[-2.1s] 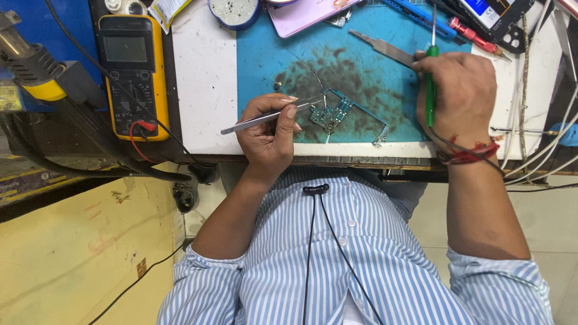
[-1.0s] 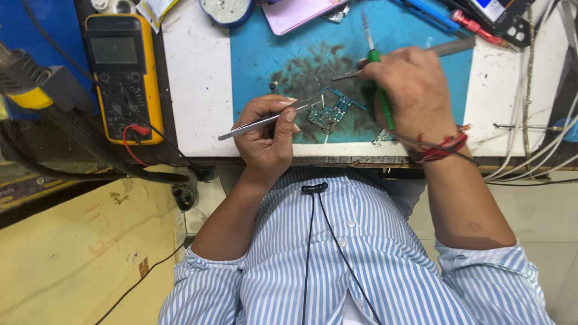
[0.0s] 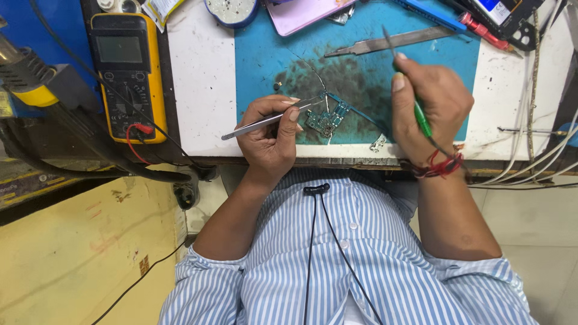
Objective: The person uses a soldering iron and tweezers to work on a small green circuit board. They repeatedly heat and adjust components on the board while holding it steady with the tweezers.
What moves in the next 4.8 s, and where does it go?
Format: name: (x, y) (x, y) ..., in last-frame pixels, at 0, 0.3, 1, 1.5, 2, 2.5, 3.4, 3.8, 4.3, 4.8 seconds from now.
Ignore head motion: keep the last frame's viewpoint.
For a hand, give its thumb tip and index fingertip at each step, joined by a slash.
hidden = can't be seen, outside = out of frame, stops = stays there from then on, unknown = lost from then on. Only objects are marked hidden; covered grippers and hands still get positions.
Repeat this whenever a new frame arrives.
green soldering iron: (411, 93) (406, 100) (397, 105) (397, 103) (392, 138) (385, 155) stops
metal tweezers: (270, 120) (274, 120) (279, 119) (280, 121) stops
left hand: (296, 111)/(288, 106) (299, 111)/(291, 106) (305, 110)/(299, 107) (305, 112)/(299, 109) (303, 113)/(298, 112) (308, 114)/(302, 114) stops
right hand: (403, 78)/(398, 60) (399, 85)/(403, 82) (390, 94)/(394, 91) (388, 89)/(393, 90) (377, 124)/(383, 122) (369, 143)/(380, 141) stops

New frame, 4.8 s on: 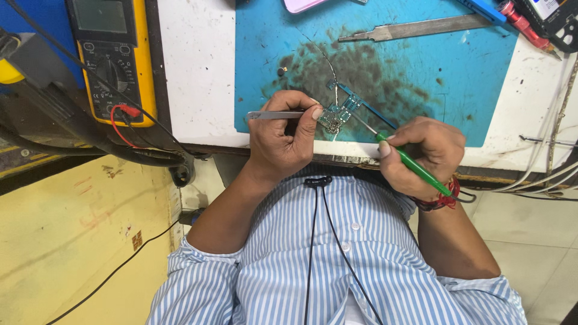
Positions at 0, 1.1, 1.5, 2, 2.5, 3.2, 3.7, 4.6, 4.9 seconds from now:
green soldering iron: (402, 156) (391, 123) (381, 102) (374, 94) (379, 99) (372, 131) (373, 142) (421, 121) (413, 142)
metal tweezers: (287, 115) (269, 136) (263, 97) (277, 102) (273, 101) (234, 87) (214, 94) (280, 109) (296, 113)
small green circuit board: (338, 114) (348, 102) (350, 93) (345, 90) (353, 94) (354, 136) (357, 151) (346, 86) (354, 83)
left hand: (316, 107)/(311, 106) (297, 125)/(288, 107) (292, 83)/(287, 71) (311, 94)/(305, 84) (304, 91)/(300, 83) (248, 77)/(248, 70) (224, 79)/(224, 71) (315, 99)/(313, 87) (331, 102)/(328, 95)
right hand: (384, 141)/(397, 140) (369, 128)/(381, 97) (349, 116)/(375, 77) (340, 107)/(372, 67) (355, 115)/(371, 69) (348, 158)/(354, 113) (351, 174)/(357, 126) (403, 100)/(407, 67) (397, 123)/(410, 120)

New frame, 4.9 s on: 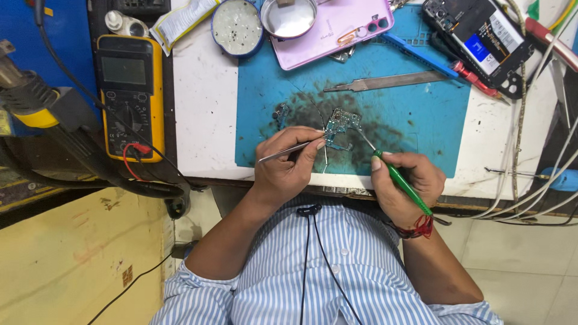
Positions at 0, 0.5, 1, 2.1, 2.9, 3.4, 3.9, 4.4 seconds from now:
right hand: (378, 156)/(388, 154) (372, 156)/(378, 156) (372, 156)/(378, 155) (370, 160)/(376, 157) (367, 159)/(373, 155) stops

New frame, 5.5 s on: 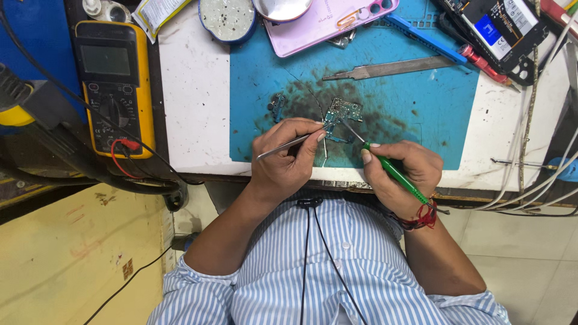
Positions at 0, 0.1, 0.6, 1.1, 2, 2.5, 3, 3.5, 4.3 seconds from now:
green soldering iron: (386, 164) (386, 164) (386, 164) (384, 163) (385, 163) (384, 164) (383, 164) (403, 133) (450, 135)
right hand: (369, 151)/(375, 146) (368, 150)/(374, 146) (367, 151)/(373, 146) (367, 150)/(373, 146) (367, 150)/(374, 145) (365, 150)/(373, 146) (367, 151)/(374, 148) (390, 122)/(398, 116) (441, 110)/(445, 111)

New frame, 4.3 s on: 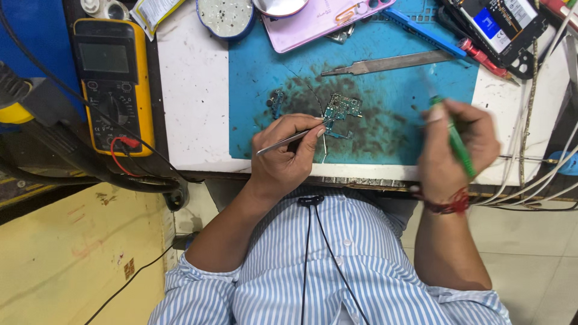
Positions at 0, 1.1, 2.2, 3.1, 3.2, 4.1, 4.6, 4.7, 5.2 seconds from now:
green soldering iron: (450, 129) (373, 163) (393, 149) stops
right hand: (440, 105)/(445, 105) (359, 149)/(367, 146) (376, 136)/(383, 135) stops

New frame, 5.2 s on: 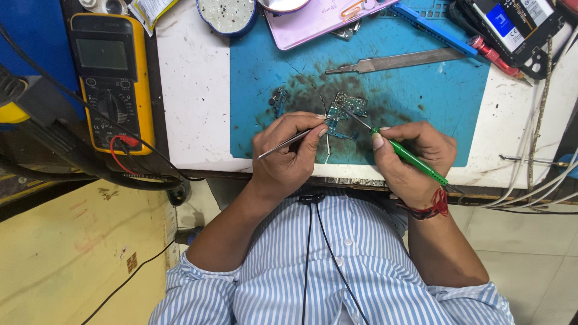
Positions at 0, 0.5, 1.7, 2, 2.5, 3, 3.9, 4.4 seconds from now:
green soldering iron: (396, 147) (396, 147) (392, 149) (392, 149) (424, 140) (418, 133) (434, 126) (430, 127)
right hand: (379, 135)/(387, 133) (376, 136)/(383, 134) (373, 137)/(378, 134) (371, 137)/(377, 132) (409, 121)/(418, 122) (405, 115)/(414, 113) (422, 110)/(428, 110) (420, 106)/(428, 110)

